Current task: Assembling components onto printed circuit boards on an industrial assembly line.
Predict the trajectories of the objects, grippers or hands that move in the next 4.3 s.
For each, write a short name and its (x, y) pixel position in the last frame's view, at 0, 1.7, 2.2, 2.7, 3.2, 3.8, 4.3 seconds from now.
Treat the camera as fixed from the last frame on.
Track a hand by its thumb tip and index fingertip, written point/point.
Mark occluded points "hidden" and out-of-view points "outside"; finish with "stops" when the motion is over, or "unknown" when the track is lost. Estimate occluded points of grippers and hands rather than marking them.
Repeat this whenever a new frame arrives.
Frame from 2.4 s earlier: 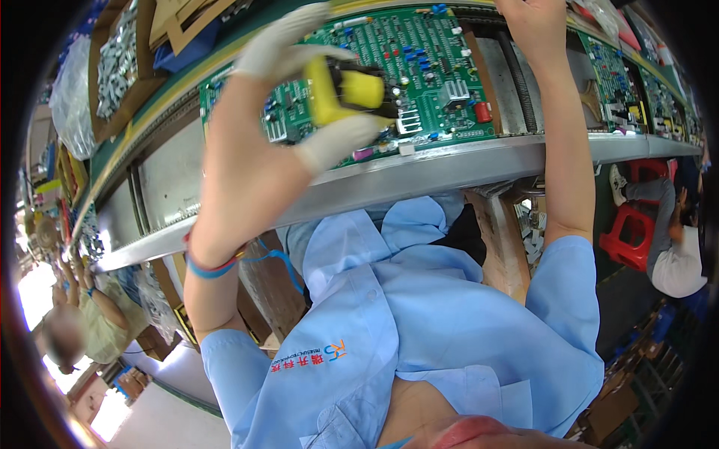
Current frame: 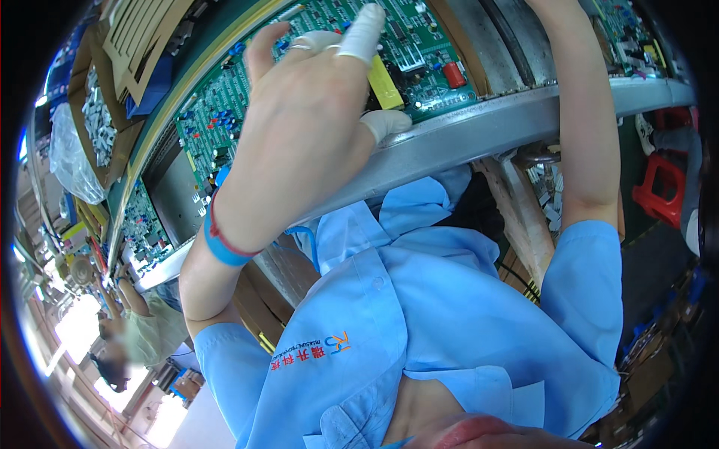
yellow and black transformer: (383, 84) (405, 82) stops
small coil inductor: hidden hidden hidden hidden (623, 171) outside (249, 66)
left hand: (380, 104)/(391, 15) outside outside outside outside (239, 359)/(237, 358) (276, 340)/(268, 330)
right hand: outside (581, 171)/(588, 167) (567, 177)/(574, 173) (565, 185)/(572, 174) (611, 171)/(620, 162) outside (260, 76)/(235, 57)

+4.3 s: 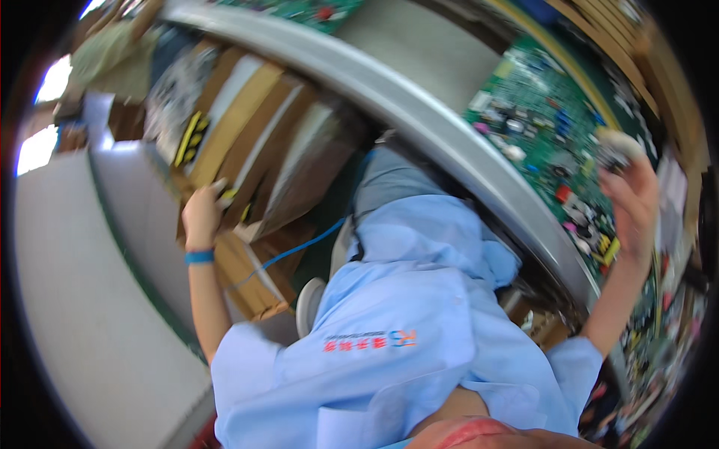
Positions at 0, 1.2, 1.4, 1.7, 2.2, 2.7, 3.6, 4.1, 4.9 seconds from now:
yellow and black transformer: (226, 200) (223, 193) (221, 178) (217, 148) (344, 88) (519, 100) (584, 187) (577, 187) (584, 190)
small coil inductor: (612, 158) (535, 149) (536, 151) (536, 152) (538, 158) hidden hidden hidden hidden
left hand: (221, 200)/(223, 184) (218, 198)/(225, 179) (220, 200)/(228, 183) (207, 151)/(208, 133) (306, 73)/(341, 56) (507, 146)/(522, 58) (566, 191)/(613, 151) (562, 183)/(592, 147) (575, 164)/(610, 116)
right hand: (614, 176)/(610, 136) (544, 171)/(548, 145) (546, 173)/(550, 147) (546, 173)/(551, 148) (546, 175)/(549, 150) (585, 170)/(602, 132) (649, 203)/(659, 189) (649, 205)/(658, 190) (645, 208)/(659, 193)

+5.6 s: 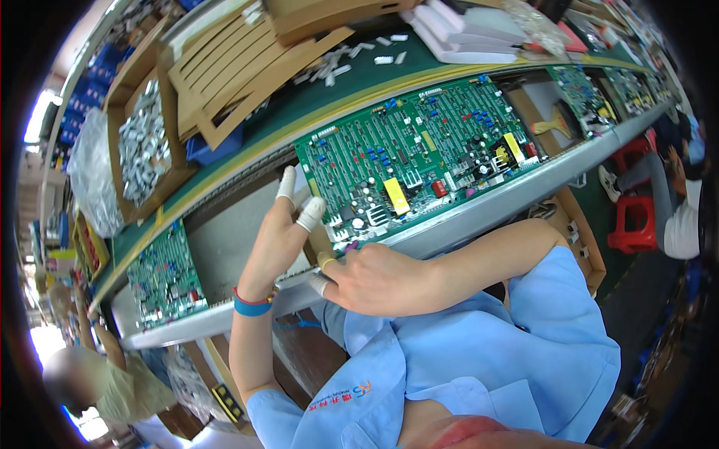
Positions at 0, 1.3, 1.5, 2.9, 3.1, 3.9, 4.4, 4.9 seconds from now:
green circuit board: (365, 171) (504, 118) (558, 102) hidden hidden hidden hidden hidden
green circuit board: (174, 269) (174, 269) (174, 269) (326, 198) (364, 179) stops
green circuit board: (144, 290) (144, 290) (144, 290) (232, 238) (249, 229) (259, 230) stops
left hand: (324, 202)/(290, 177) (271, 221)/(267, 186) (215, 229)/(205, 204) (243, 225)/(229, 204) (275, 215)/(254, 184) (321, 91)/(316, 75) (311, 100)/(307, 96) (267, 136)/(263, 133)
right hand: (349, 291)/(338, 278) (491, 164)/(484, 162) (526, 139)/(523, 142) (346, 82)/(343, 78) (356, 76)/(350, 72) (361, 78)/(359, 72) (366, 79)/(358, 76) (331, 92)/(329, 88)

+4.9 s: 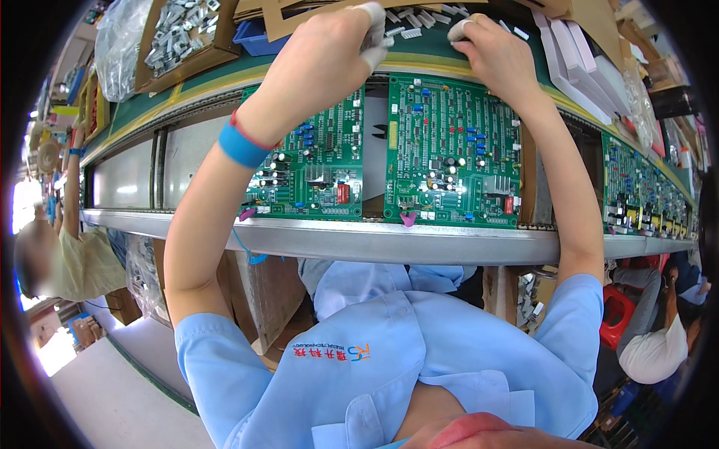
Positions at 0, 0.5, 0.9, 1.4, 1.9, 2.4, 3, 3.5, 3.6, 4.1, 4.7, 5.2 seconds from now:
white plastic connector: (384, 43) (359, 120) (351, 143) (377, 188) (390, 196) (399, 193) stops
white plastic connector: hidden hidden hidden hidden hidden hidden hidden (383, 46) (374, 51) (229, 188) (252, 187) (256, 191)
long white plastic connector: hidden (460, 31) (442, 58) (427, 73) (439, 86) (439, 86) (439, 86) (439, 86) (439, 86) (439, 86) (439, 86) hidden
long white plastic connector: hidden hidden hidden hidden hidden hidden hidden hidden hidden hidden (480, 33) (286, 75)
left hand: (378, 46)/(374, 40) (355, 130)/(358, 109) (352, 158)/(364, 135) (371, 201)/(364, 198) (383, 199)/(364, 206) (388, 189)/(367, 200) (375, 50)/(374, 46) (377, 33)/(372, 27) (373, 42)/(366, 35) (227, 195)/(226, 194) (242, 192)/(236, 197) (216, 173)/(222, 174)
right hand: (460, 43)/(459, 37) (466, 33)/(464, 27) (452, 59)/(446, 47) (440, 76)/(429, 67) (506, 45)/(507, 38) (503, 47)/(507, 44) (504, 47)/(508, 39) (508, 51)/(514, 49) (503, 49)/(506, 45) (513, 41)/(510, 30) (492, 37)/(491, 29) (293, 68)/(296, 65)

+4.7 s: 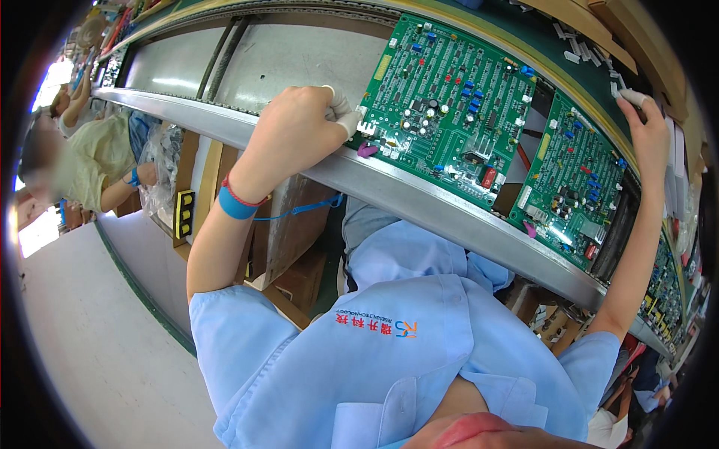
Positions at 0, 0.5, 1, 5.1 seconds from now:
white plastic connector: (359, 114) (378, 126) stops
long white plastic connector: (616, 90) (449, 20) (436, 28) (465, 41)
left hand: (344, 116)/(330, 118) (322, 82)/(322, 86) (313, 73)/(321, 77) outside
right hand: (625, 101)/(624, 93) (462, 20)/(463, 19) (457, 35)/(457, 33) unknown

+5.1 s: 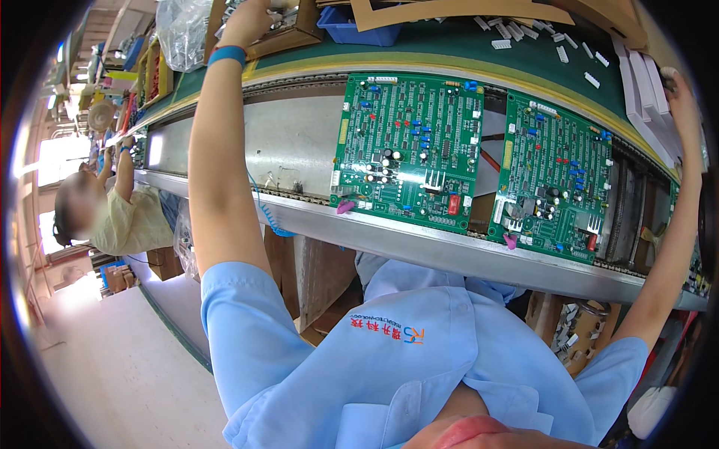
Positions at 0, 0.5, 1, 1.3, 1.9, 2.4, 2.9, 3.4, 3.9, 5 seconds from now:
small aluminium heat sink: hidden hidden (333, 169) (338, 177) (342, 179) (349, 182) stops
black box-shaped component: hidden hidden hidden (516, 128) (475, 143) (365, 166) (356, 177) (367, 175) stops
left hand: (272, 15)/(276, 7) (267, 20)/(262, 11) (331, 169)/(352, 133) (334, 176)/(356, 141) (338, 177)/(360, 147) (314, 142)/(332, 120) (304, 83)/(304, 65) (315, 75)/(317, 55) outside outside

